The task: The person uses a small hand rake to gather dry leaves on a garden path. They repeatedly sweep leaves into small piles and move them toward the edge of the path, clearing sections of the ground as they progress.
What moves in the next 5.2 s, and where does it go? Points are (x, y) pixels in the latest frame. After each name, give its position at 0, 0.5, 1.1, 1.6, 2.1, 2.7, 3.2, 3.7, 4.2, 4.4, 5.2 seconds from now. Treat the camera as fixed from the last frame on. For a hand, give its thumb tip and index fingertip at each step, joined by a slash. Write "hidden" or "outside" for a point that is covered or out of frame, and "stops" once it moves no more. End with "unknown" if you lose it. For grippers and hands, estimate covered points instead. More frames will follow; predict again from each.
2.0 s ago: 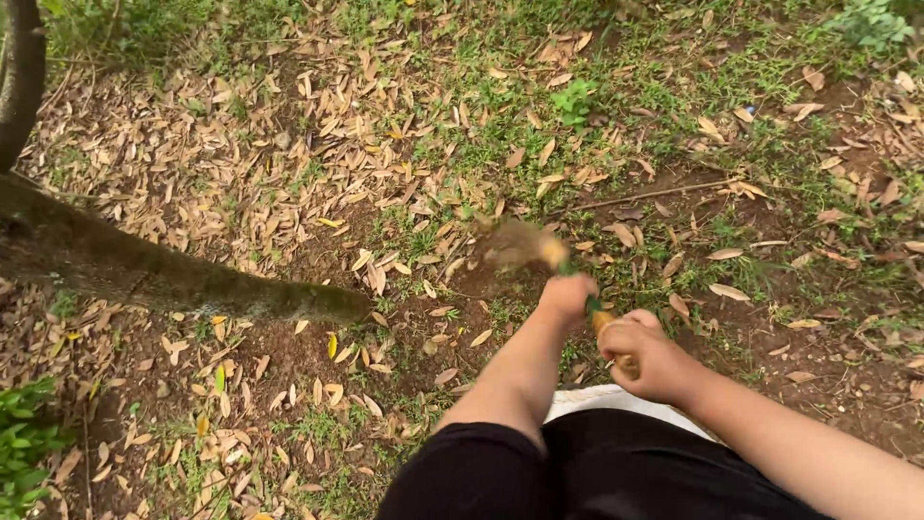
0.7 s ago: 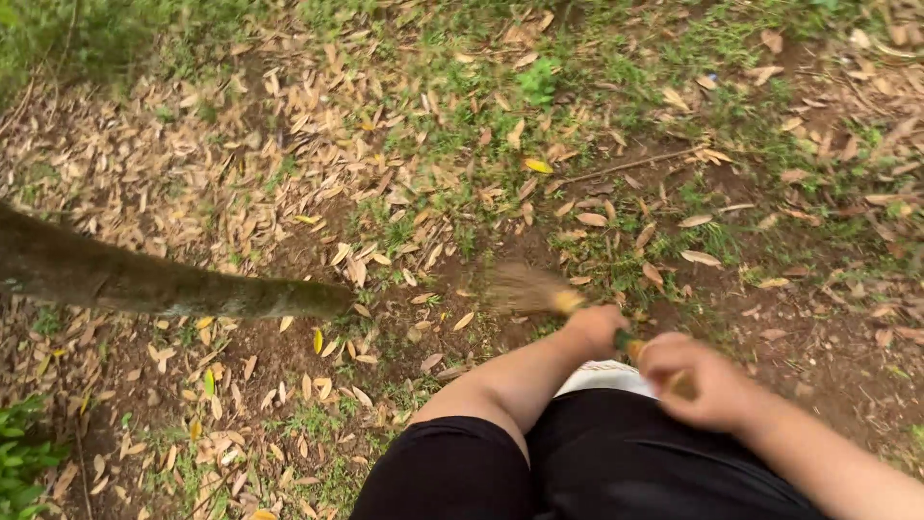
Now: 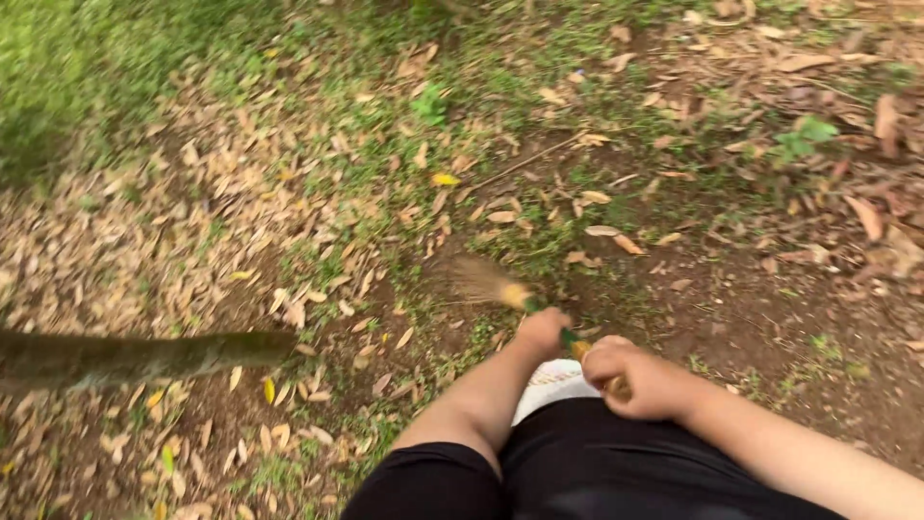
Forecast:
stick broom with green and yellow handle: (537, 309) (708, 329) (699, 234) (621, 193) (680, 183) (780, 177) (852, 225) (882, 267) outside outside (879, 151)
left hand: (563, 348)/(568, 334) (713, 360)/(703, 339) (712, 276)/(682, 277) (630, 244)/(634, 235) (671, 238)/(665, 227) (746, 250)/(740, 247) (838, 265)/(836, 259) (836, 313)/(834, 305) outside outside (824, 214)/(833, 212)
right hand: (595, 396)/(596, 387) (838, 425)/(854, 431) (791, 260)/(814, 270) (647, 247)/(649, 242) (751, 173)/(755, 188) (809, 180)/(811, 211) (781, 288)/(780, 284) outside outside outside outside

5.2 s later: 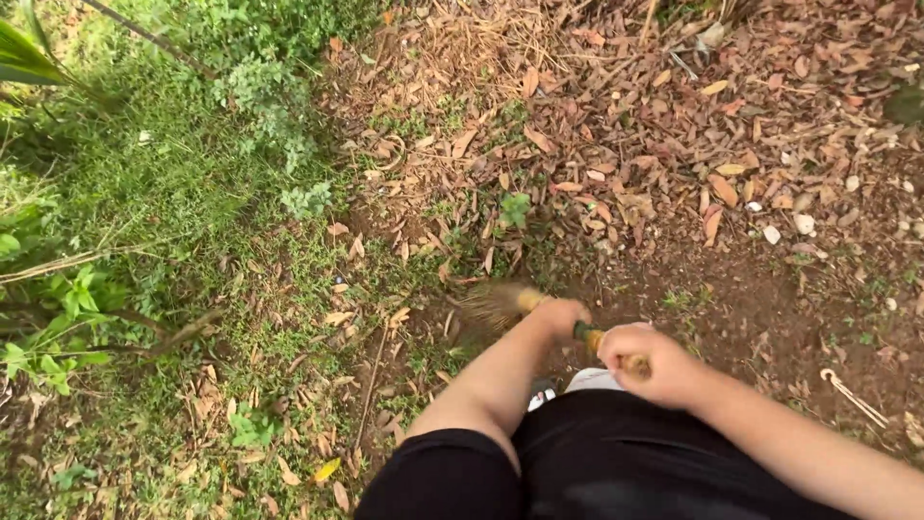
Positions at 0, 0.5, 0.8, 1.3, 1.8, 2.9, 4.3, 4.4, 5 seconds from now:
stick broom with green and yellow handle: (563, 321) (552, 184) (541, 284) (633, 231) (644, 327) outside outside outside outside
left hand: (582, 344)/(584, 331) (594, 219)/(581, 216) (562, 305)/(562, 300) (652, 278)/(649, 267) (629, 356)/(637, 346) outside outside outside outside
right hand: (605, 372)/(612, 371) (597, 356)/(586, 358) (583, 335)/(584, 336) (677, 370)/(670, 352) (685, 384)/(691, 381) outside outside outside outside

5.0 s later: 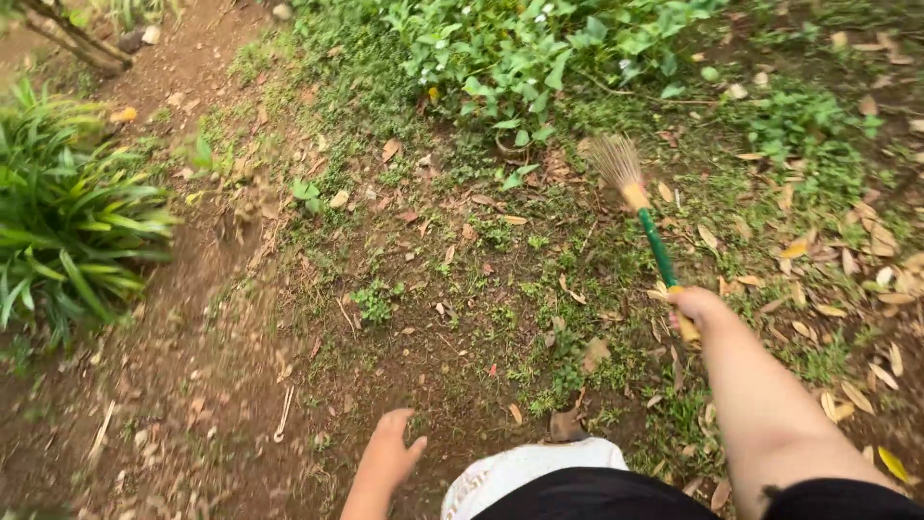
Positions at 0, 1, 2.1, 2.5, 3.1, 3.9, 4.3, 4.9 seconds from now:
stick broom with green and yellow handle: (653, 238) (546, 298) (514, 210) (509, 219) (482, 220) (465, 258) (453, 202) (395, 249)
left hand: (427, 442)/(413, 412) (361, 437)/(347, 415) (345, 389)/(328, 375) (372, 361)/(351, 353) (382, 383)/(359, 376) (390, 380)/(372, 371) (394, 418)/(375, 413) (387, 476)/(363, 470)
right hand: (668, 299)/(670, 305) (588, 361)/(580, 334) (566, 260)/(560, 253) (600, 228)/(561, 218) (541, 233)/(525, 223) (546, 256)/(530, 250) (502, 240)/(492, 230) (464, 263)/(455, 265)

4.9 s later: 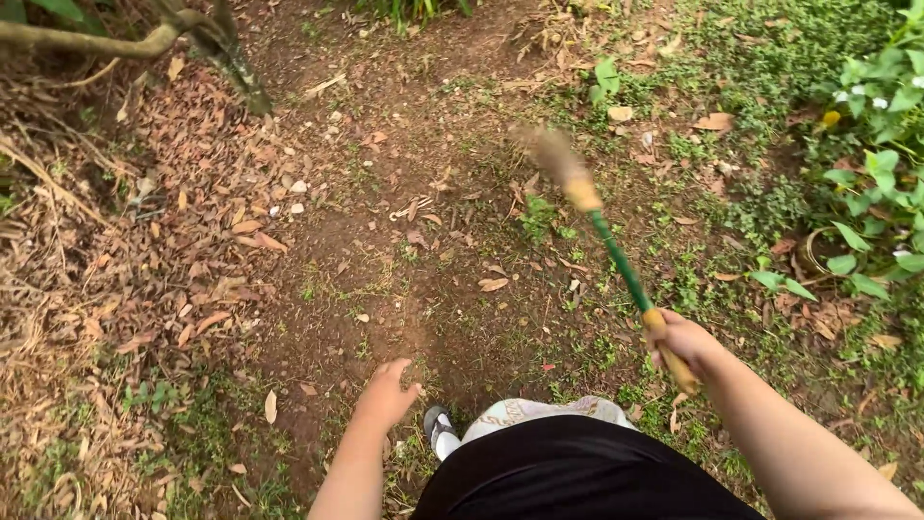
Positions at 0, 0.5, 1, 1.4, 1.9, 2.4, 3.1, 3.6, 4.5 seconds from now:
stick broom with green and yellow handle: (615, 256) (559, 287) (562, 349) (499, 323) (511, 345) (496, 353) (456, 354) (323, 324) (306, 328)
left hand: (416, 390)/(408, 361) (398, 378)/(391, 353) (347, 352)/(346, 331) (362, 330)/(372, 304) (392, 318)/(403, 292) (559, 374)/(556, 387) (508, 363)/(501, 368) (392, 336)/(388, 335) (380, 338)/(379, 338)
right hand: (646, 340)/(637, 328) (633, 371)/(617, 328) (587, 422)/(587, 405) (540, 408)/(547, 352) (524, 399)/(529, 399) (518, 497)/(454, 434) (443, 417)/(438, 421) (383, 367)/(378, 365) (199, 414)/(218, 413)

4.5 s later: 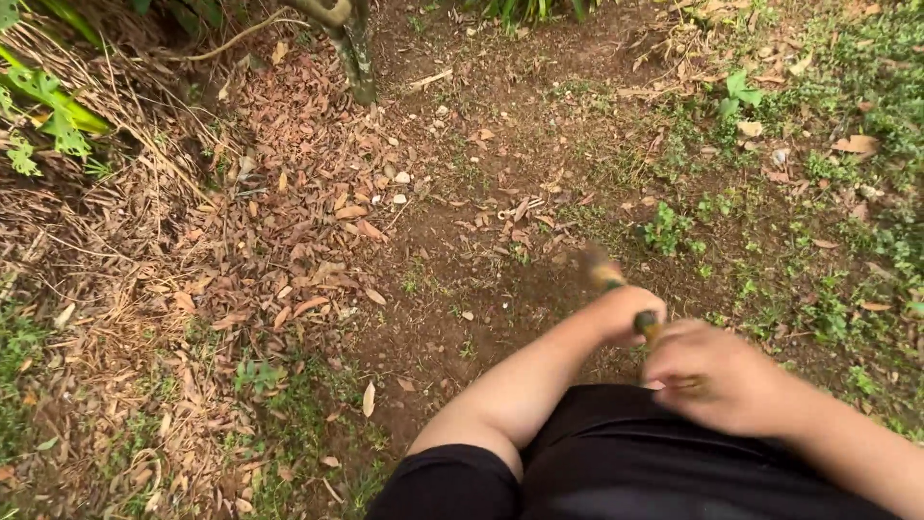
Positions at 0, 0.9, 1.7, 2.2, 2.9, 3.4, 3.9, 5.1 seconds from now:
stick broom with green and yellow handle: (635, 311) (639, 214) (635, 151) (642, 87) (570, 52) (525, 18) (499, 48) outside
left hand: (648, 332)/(654, 332) (658, 253)/(656, 244) (644, 174)/(644, 180) (663, 131)/(660, 129) (593, 86)/(588, 86) (557, 50)/(550, 54) (527, 77)/(524, 78) outside
right hand: (645, 392)/(657, 393) (706, 210)/(715, 203) (702, 154)/(724, 140) (663, 81)/(682, 73) (597, 46)/(615, 36) outside (563, 22)/(573, 10) outside

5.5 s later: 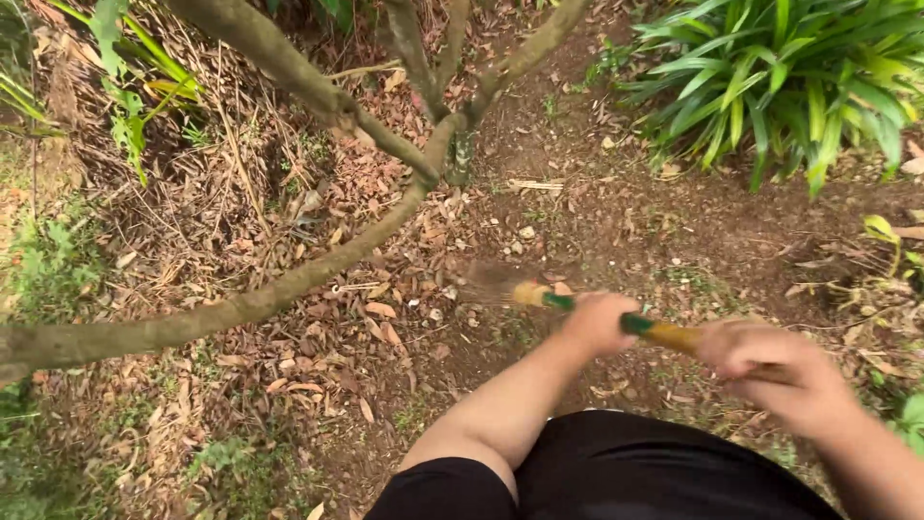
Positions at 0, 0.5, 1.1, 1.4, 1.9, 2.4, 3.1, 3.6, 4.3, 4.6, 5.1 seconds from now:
stick broom with green and yellow handle: (606, 316) (466, 288) (462, 282) (460, 284) (597, 333) (690, 385) (487, 394) (492, 351) (365, 317) (413, 272) (284, 303)
left hand: (634, 327)/(630, 336) (501, 302)/(498, 311) (489, 312)/(496, 300) (514, 309)/(511, 315) (574, 379)/(582, 350) (540, 497)/(527, 453) outside outside outside/(148, 504) (143, 503)/(135, 488) (25, 462)/(28, 443)
right hand: (719, 383)/(733, 382) (516, 332)/(525, 338) (507, 319)/(505, 322) (559, 335)/(541, 317) (658, 391)/(633, 357) (753, 420)/(760, 424) (506, 439)/(507, 430) (513, 417)/(517, 408) (406, 358)/(403, 346) (429, 311)/(438, 320) (308, 359)/(323, 329)

